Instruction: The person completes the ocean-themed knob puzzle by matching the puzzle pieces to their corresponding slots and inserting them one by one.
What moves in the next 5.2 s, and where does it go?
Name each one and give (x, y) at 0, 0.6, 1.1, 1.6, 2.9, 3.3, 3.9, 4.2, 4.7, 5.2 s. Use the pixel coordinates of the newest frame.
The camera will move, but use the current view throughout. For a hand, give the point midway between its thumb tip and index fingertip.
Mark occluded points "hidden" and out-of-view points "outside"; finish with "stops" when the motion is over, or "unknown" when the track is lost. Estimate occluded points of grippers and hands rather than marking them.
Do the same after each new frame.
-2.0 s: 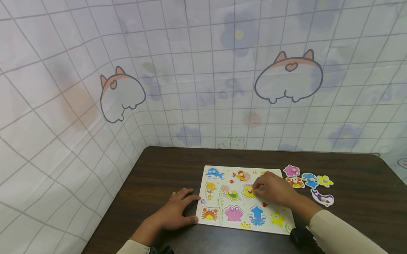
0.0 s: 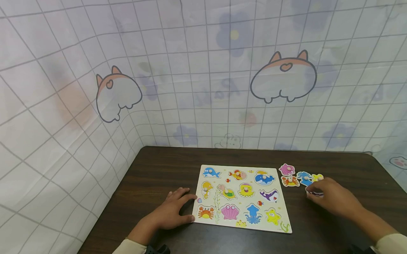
purple whale puzzle piece: (316, 194) (317, 196) (316, 196) (309, 195) (287, 196) (281, 196) (270, 196) stops
right hand: (302, 193) (310, 196) (309, 196) (305, 196) (284, 196) (278, 195) (269, 195) (266, 195) (266, 196) (268, 193)

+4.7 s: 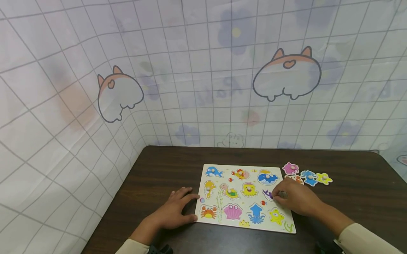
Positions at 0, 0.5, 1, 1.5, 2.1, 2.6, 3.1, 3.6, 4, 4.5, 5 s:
orange crab puzzle piece: (296, 179) (296, 179) (296, 179) (293, 181) (292, 181) (287, 186) (280, 191) (270, 195) (264, 197) (254, 198) (246, 202)
right hand: (269, 196) (272, 193) (284, 181) (287, 178) (288, 181) (283, 186) (277, 191) (269, 194) (262, 196) (254, 198) (245, 201)

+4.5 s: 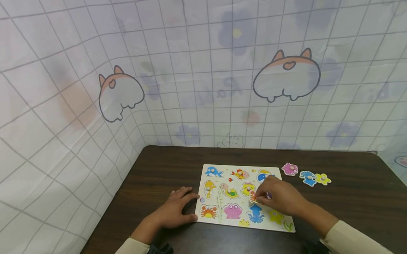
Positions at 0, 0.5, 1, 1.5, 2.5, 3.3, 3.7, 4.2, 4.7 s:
orange crab puzzle piece: (254, 198) (246, 201) (238, 202) (230, 204) (217, 208) (207, 211) stops
right hand: (254, 197) (244, 200) (237, 202) (230, 204) (216, 206) (207, 209) (205, 209) (207, 209) (224, 201)

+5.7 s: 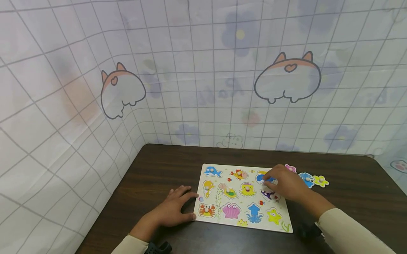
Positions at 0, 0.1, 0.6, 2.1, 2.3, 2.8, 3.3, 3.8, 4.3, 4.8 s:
pink shell puzzle piece: (291, 169) (291, 169) (291, 169) (287, 170) (287, 171) (284, 177) (276, 184) (266, 190) (256, 196) (246, 201)
right hand: (261, 181) (264, 179) (277, 170) (284, 167) (284, 169) (280, 176) (271, 183) (262, 188) (253, 194) (243, 198)

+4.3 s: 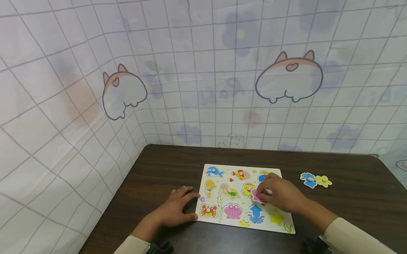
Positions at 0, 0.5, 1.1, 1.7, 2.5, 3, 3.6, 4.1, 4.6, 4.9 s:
pink shell puzzle piece: (258, 196) (248, 201) (239, 206) (233, 210) stops
right hand: (255, 194) (245, 198) (236, 203) (230, 206) (228, 209) (235, 205) (258, 194) (281, 184) (298, 179) (302, 179)

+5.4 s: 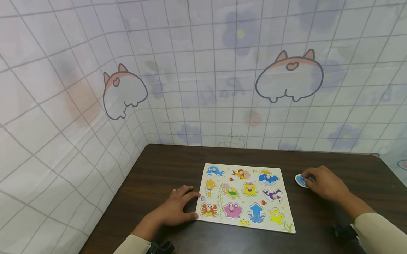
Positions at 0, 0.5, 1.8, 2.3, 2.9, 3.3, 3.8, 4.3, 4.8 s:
blue squid puzzle piece: (303, 181) (305, 184) (289, 197) (280, 203) (269, 208) (262, 211) (256, 213) stops
right hand: (299, 178) (300, 180) (284, 195) (277, 200) (266, 205) (258, 207) (253, 210) (252, 210) (255, 209)

